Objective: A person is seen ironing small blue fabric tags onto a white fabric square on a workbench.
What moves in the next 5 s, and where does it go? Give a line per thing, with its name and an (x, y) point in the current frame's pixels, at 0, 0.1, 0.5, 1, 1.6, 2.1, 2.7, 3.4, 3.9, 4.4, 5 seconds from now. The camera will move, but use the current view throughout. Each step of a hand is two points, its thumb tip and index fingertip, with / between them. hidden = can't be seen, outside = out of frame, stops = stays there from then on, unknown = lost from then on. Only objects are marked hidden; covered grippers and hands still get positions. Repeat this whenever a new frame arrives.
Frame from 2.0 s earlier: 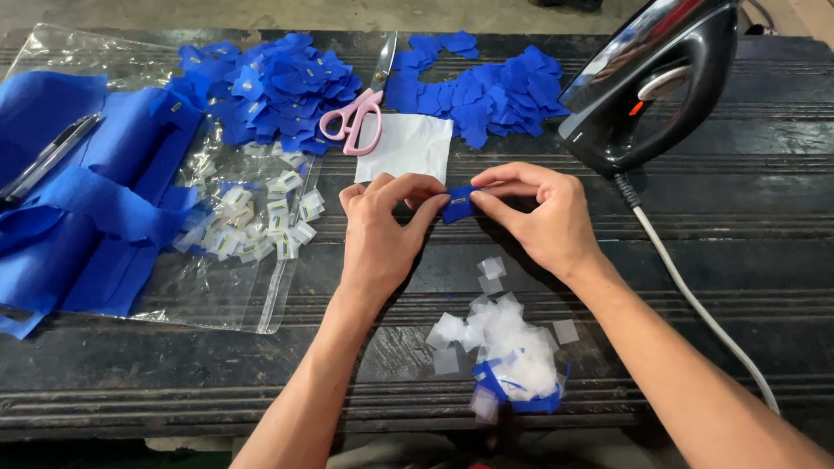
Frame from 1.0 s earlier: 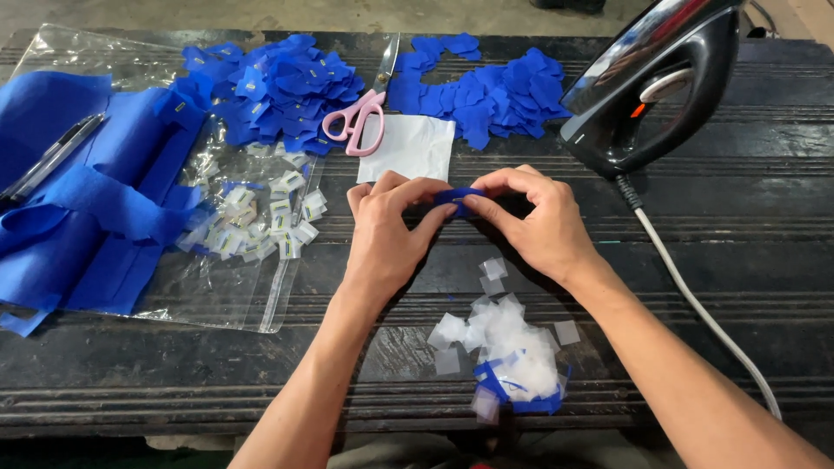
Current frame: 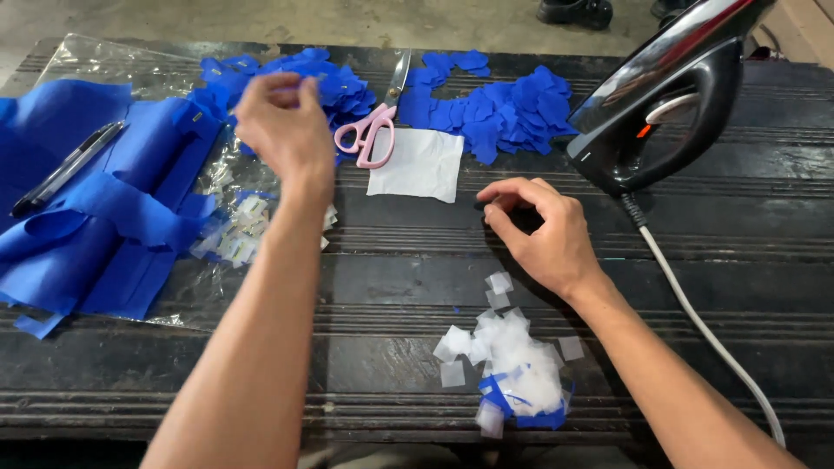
small blue fabric tag: (483, 146) (483, 146) (483, 146) (482, 150) (475, 195) (474, 206) stops
small translucent transfer label: hidden hidden hidden hidden hidden hidden hidden hidden hidden (414, 165) (482, 179)
left hand: (310, 82)/(302, 78) (295, 86)/(266, 87) (383, 121)/(385, 121) (462, 193)/(462, 190) (455, 208)/(476, 193) (437, 196)/(466, 179) (416, 188)/(435, 164) (340, 224)/(314, 192) (330, 203)/(312, 174) (420, 169)/(406, 137) (479, 184)/(470, 168)
right hand: (490, 211)/(481, 204) (491, 211)/(481, 204) (489, 205)/(481, 197) (479, 197)/(484, 168) (490, 204)/(487, 205) (483, 204)/(484, 199) (482, 202)/(484, 193) (487, 196)/(486, 190) (487, 196)/(485, 190) (484, 192)/(482, 175) (481, 192)/(491, 168)

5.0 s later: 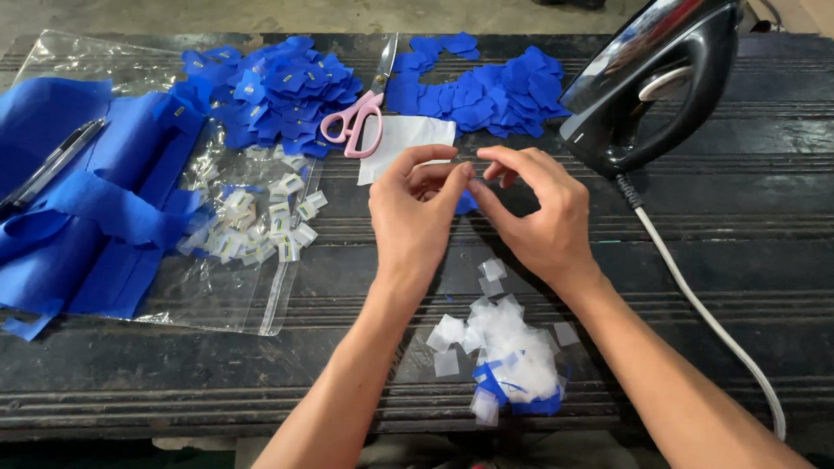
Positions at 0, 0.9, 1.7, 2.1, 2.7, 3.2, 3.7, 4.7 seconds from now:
small translucent transfer label: (470, 164) (559, 210) (493, 193) (473, 193) (470, 196) (493, 185) (461, 198) (465, 198)
left hand: (467, 170)/(458, 154) (458, 191)/(464, 177) (483, 203)/(480, 176) (460, 195)/(461, 173) (462, 197)/(465, 175) (452, 203)/(456, 176) (454, 217)/(453, 189) (455, 214)/(456, 181)
right hand: (469, 178)/(478, 152) (554, 198)/(554, 175) (495, 202)/(494, 170) (472, 203)/(488, 178) (467, 204)/(475, 198) (486, 196)/(494, 185) (466, 209)/(463, 194) (461, 211)/(463, 172)

